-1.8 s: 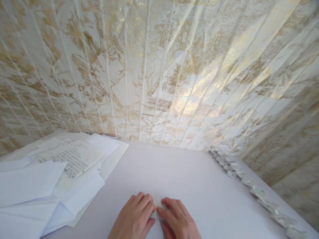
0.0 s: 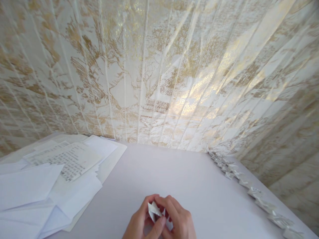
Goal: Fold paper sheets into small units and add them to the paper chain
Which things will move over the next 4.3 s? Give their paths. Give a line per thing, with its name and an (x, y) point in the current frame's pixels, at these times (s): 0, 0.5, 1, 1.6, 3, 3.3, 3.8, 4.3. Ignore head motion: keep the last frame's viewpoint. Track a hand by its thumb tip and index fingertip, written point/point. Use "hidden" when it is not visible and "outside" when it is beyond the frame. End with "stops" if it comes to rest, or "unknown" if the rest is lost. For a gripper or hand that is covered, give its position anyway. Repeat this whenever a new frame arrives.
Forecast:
small folded printed paper: (156, 211) (160, 216) (158, 224) (159, 217) (161, 209) (160, 217) (154, 221) (157, 214)
left hand: (165, 216)/(163, 202) (157, 209)/(161, 207) (158, 212)/(156, 216) unknown
right hand: (159, 216)/(154, 206) (162, 211)/(153, 206) (163, 216)/(153, 202) (162, 206)/(160, 218) (162, 210)/(163, 214) (163, 211)/(164, 218) (162, 212)/(155, 230) (158, 212)/(161, 216)

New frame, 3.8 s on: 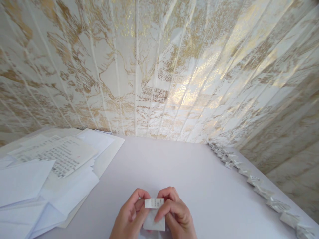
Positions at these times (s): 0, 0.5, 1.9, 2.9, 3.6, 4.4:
small folded printed paper: (155, 214) (157, 207) (161, 202) (159, 199) (157, 205) (156, 204)
left hand: (155, 199)/(149, 206) (161, 210)/(157, 202) (155, 202)/(155, 200) (147, 200)/(153, 200) (147, 208)/(152, 207) (148, 196)/(148, 203)
right hand: (163, 205)/(156, 222) (158, 205)/(161, 208) (165, 198)/(164, 189) (167, 202)/(166, 194) (166, 215)/(161, 203) (164, 195)/(165, 201)

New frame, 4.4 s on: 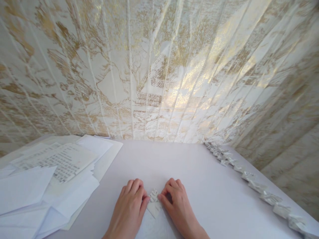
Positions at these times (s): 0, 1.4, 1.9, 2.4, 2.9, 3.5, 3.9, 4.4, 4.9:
small folded printed paper: (154, 204) (155, 204) (161, 208) (157, 214) (157, 211) (156, 210) (153, 209) (157, 211) (153, 209)
left hand: (146, 196)/(147, 203) (143, 196)/(157, 188) (154, 200)/(153, 204) (140, 219)/(152, 211) unknown
right hand: (162, 195)/(163, 200) (177, 205)/(165, 207) (160, 216)/(164, 206) (166, 205)/(165, 217) (166, 214)/(167, 217) (164, 206)/(167, 211) (159, 211)/(163, 206) (168, 212)/(161, 205) (156, 214)/(153, 208)

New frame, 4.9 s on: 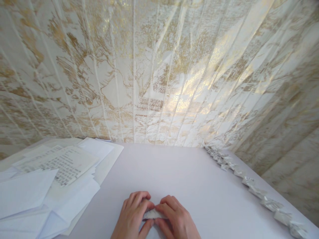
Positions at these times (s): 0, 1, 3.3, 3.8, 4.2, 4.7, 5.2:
right hand: (157, 219)/(154, 213) (155, 225)/(152, 212) (159, 219)/(157, 216) (161, 209)/(160, 213) (160, 204)/(161, 208) (162, 205)/(161, 208) (160, 206)/(159, 203)

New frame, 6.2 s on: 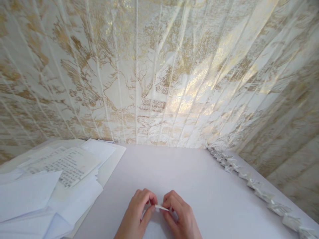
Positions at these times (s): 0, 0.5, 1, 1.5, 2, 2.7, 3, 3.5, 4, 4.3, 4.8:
small folded printed paper: (161, 208) (158, 209) (158, 208) (157, 209) (156, 209) (158, 210) (156, 209) (158, 202) (160, 203) (159, 207) (156, 204)
left hand: (152, 206)/(155, 208) (149, 214)/(153, 220) (152, 208)/(151, 213) (149, 208)/(152, 209) (148, 208)/(152, 210) (148, 209)/(151, 210) (149, 205)/(151, 210) (155, 205)/(158, 204) (157, 207)/(159, 207) (158, 204)/(159, 201) (161, 205)/(156, 198)
right hand: (163, 206)/(164, 215) (166, 214)/(162, 218) (165, 210)/(166, 215) (166, 210)/(163, 210) (164, 210)/(160, 209) (171, 214)/(163, 210) (165, 215)/(158, 212) (164, 206)/(158, 205) (163, 208)/(159, 206) (163, 204)/(157, 207) (159, 206)/(159, 206)

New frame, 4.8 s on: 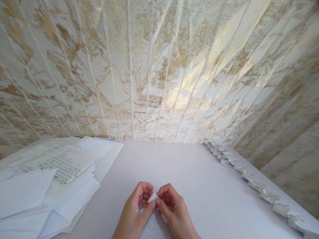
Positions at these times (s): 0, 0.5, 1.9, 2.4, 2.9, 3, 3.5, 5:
small folded printed paper: (153, 198) (155, 201) (159, 204) (156, 201) (156, 203) (156, 202) (156, 203) (159, 201)
left hand: (158, 199)/(153, 192) (159, 201)/(157, 213) (156, 210)/(159, 204) (155, 204)/(155, 199) (155, 202)/(154, 203) (155, 203)/(154, 204) (154, 205)/(152, 213) (157, 206)/(158, 201)
right hand: (156, 200)/(156, 200) (159, 196)/(160, 203) (162, 191)/(163, 197) (159, 201)/(159, 200) (159, 204)/(158, 203) (159, 205)/(158, 204) (158, 204)/(159, 210) (162, 199)/(166, 197)

